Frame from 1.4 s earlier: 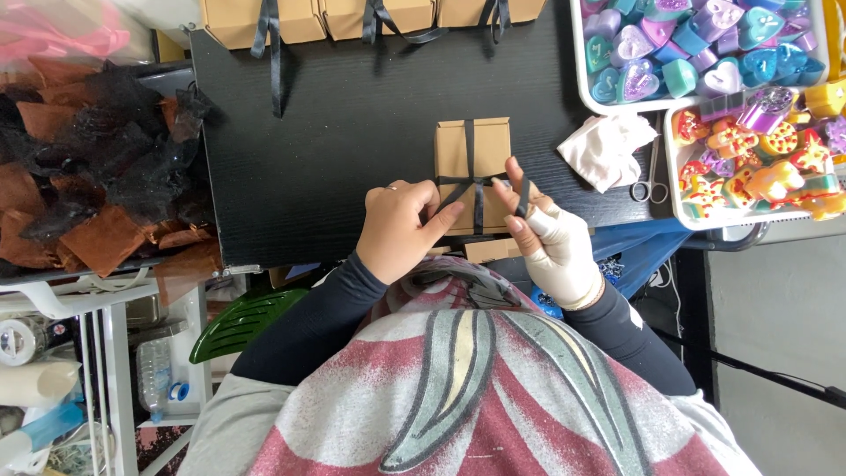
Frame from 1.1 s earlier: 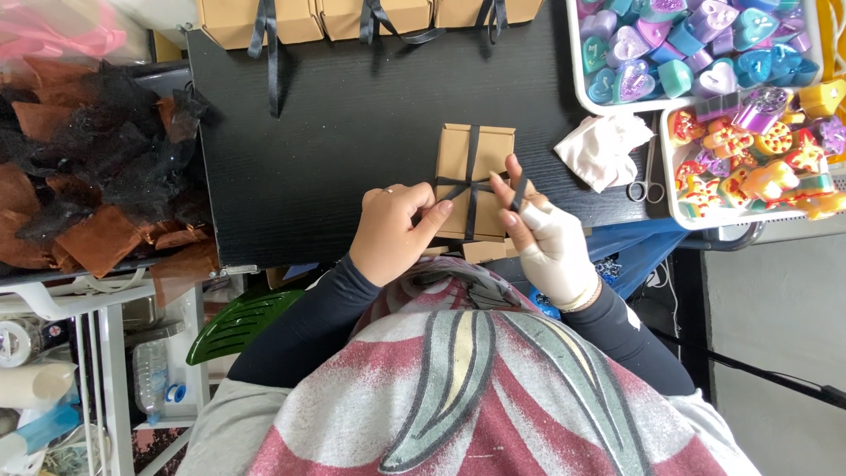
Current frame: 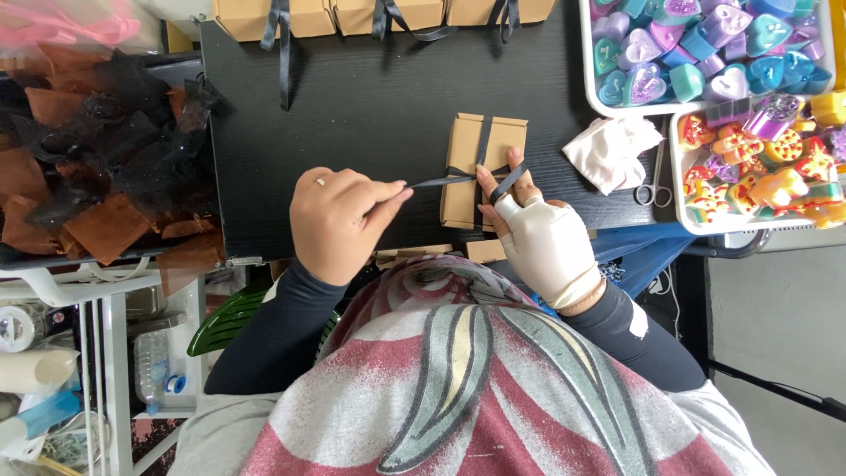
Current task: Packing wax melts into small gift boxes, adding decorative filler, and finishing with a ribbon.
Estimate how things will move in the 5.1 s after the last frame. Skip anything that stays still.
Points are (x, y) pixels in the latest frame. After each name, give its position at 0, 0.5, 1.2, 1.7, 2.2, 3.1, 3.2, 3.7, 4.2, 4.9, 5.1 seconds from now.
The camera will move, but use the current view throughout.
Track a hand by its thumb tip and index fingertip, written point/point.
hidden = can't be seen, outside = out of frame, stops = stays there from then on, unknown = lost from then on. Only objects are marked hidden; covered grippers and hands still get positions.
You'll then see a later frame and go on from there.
small brown cardboard gift box: (482, 172) (479, 167) (477, 173) (479, 175) (480, 179) (479, 181) (479, 181) (485, 194) (486, 194) (476, 180) (473, 181)
black satin ribbon: (476, 177) (472, 172) (474, 169) (485, 167) (488, 177) (483, 181) (481, 183) (489, 199) (492, 197) (480, 190) (473, 191)
left hand: (407, 195)/(395, 193) (408, 234)/(401, 235) (449, 177)/(472, 158) (485, 181)/(501, 143) (481, 191)/(477, 179) (488, 180)/(494, 172) (480, 178)/(492, 171) (486, 197)/(501, 191) (496, 202)/(503, 171) (456, 195)/(450, 151) (421, 194)/(402, 156)
right hand: (485, 210)/(481, 167) (485, 204)/(479, 164) (487, 209)/(475, 171) (488, 213)/(485, 193) (526, 186)/(507, 158) (482, 250)/(513, 262) (497, 231)/(522, 249) (508, 191)/(523, 188) (500, 207)/(517, 185) (523, 177)/(531, 189) (547, 166)/(550, 180)

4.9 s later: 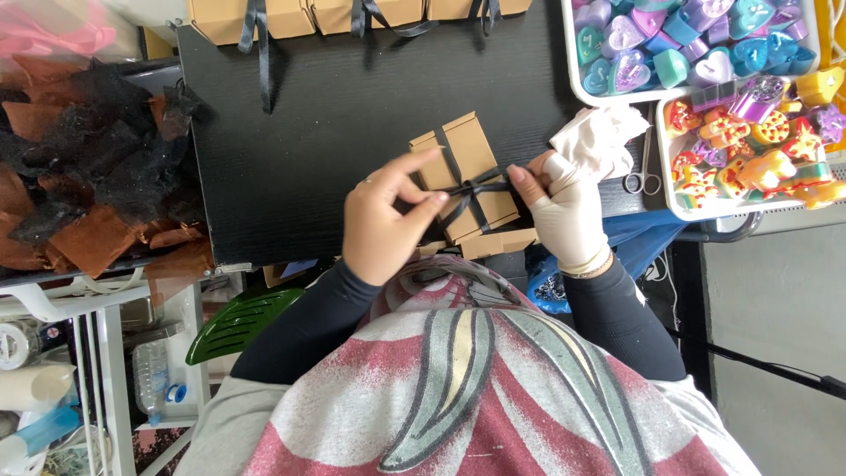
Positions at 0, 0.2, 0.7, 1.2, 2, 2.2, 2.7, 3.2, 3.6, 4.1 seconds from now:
small brown cardboard gift box: (463, 178) (461, 179) (454, 181) (448, 188) (434, 184) (438, 184) (387, 189) (314, 205) (293, 101) (285, 62)
black satin ribbon: (468, 188) (461, 189) (457, 192) (448, 197) (436, 195) (439, 195) (394, 208) (328, 206) (294, 101) (288, 59)
left hand: (443, 195)/(435, 151) (408, 195)/(387, 157) (402, 201)/(382, 165) (390, 193)/(369, 161) (387, 216)/(376, 192) (409, 236)/(406, 232) (374, 247)/(373, 237) (336, 248)/(270, 164) (287, 146)/(249, 67) (268, 105)/(238, 30)
right hand: (511, 173)/(520, 184) (534, 160)/(539, 175) (561, 154)/(551, 166) (551, 201)/(549, 193) (553, 173)/(552, 122) (479, 239)/(473, 161) (405, 240)/(371, 162) (350, 252)/(282, 179) (391, 168)/(400, 95) (490, 217)/(487, 210)

